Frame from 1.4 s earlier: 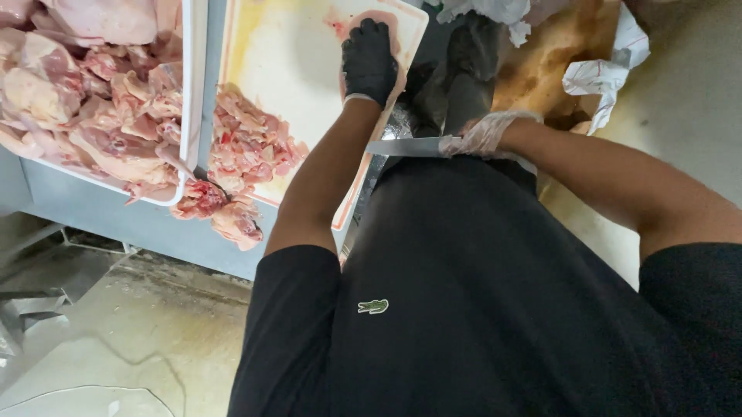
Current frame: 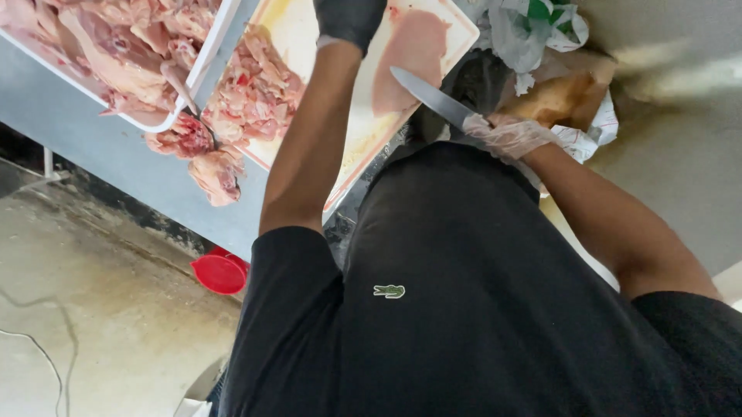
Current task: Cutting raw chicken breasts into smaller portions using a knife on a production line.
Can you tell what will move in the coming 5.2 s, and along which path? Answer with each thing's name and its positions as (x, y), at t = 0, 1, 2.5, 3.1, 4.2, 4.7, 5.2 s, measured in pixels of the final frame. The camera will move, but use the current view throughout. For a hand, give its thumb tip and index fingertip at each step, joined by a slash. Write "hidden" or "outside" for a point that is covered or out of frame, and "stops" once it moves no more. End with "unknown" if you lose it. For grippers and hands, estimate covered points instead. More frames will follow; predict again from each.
large kitchen knife: (441, 103) (431, 119) (402, 114) (437, 99) (422, 66) (439, 90) (423, 58)
boneless chicken breast fillet: (412, 58) (412, 58) (412, 58) (412, 58) (366, 79) (393, 66) (390, 64)
left hand: (401, 4)/outside (391, 115)/(387, 114) (367, 115)/(367, 116) (340, 176)/(337, 175) (359, 123)/(347, 98) (410, 101)/(404, 57) (404, 104)/(402, 58)
right hand: (474, 138)/(482, 134) (459, 138)/(468, 135) (430, 125)/(454, 122) (470, 118)/(492, 101) (453, 130)/(446, 124) (459, 127)/(452, 142) (441, 104)/(442, 112)

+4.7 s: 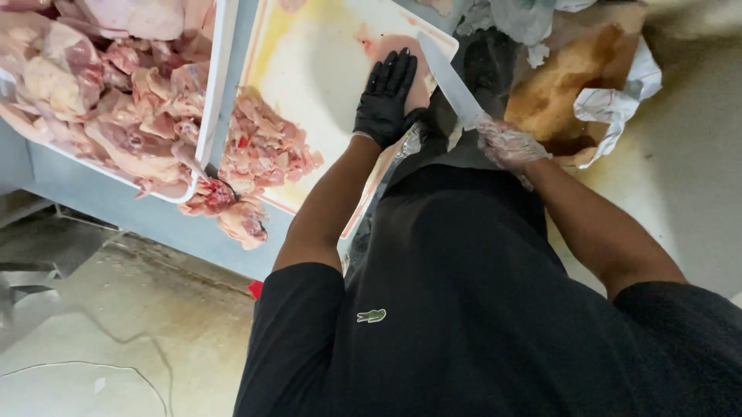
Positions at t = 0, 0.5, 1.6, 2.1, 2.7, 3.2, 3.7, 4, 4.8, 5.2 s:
large kitchen knife: (454, 88) (431, 59) (428, 113) (404, 126) (401, 143) (431, 164) (455, 135) (423, 115) (487, 54) outside
boneless chicken breast fillet: (403, 72) (400, 71) (399, 70) (396, 67) (397, 72) (399, 67) (378, 88) (379, 95) (390, 96) (424, 89)
left hand: (426, 104)/(412, 61) (421, 108)/(410, 63) (416, 103)/(411, 63) (414, 101)/(410, 61) (418, 95)/(409, 55) (418, 95)/(413, 44) (323, 74)/(322, 66) (311, 87)/(294, 80) (371, 98)/(368, 72) (433, 67)/(442, 53)
right hand: (483, 123)/(478, 138) (459, 102)/(461, 110) (449, 127)/(453, 140) (426, 140)/(425, 145) (423, 157)/(430, 166) (458, 171)/(471, 171) (488, 146)/(509, 148) (448, 134)/(462, 143) (517, 94)/(530, 95) (551, 27)/(563, 26)

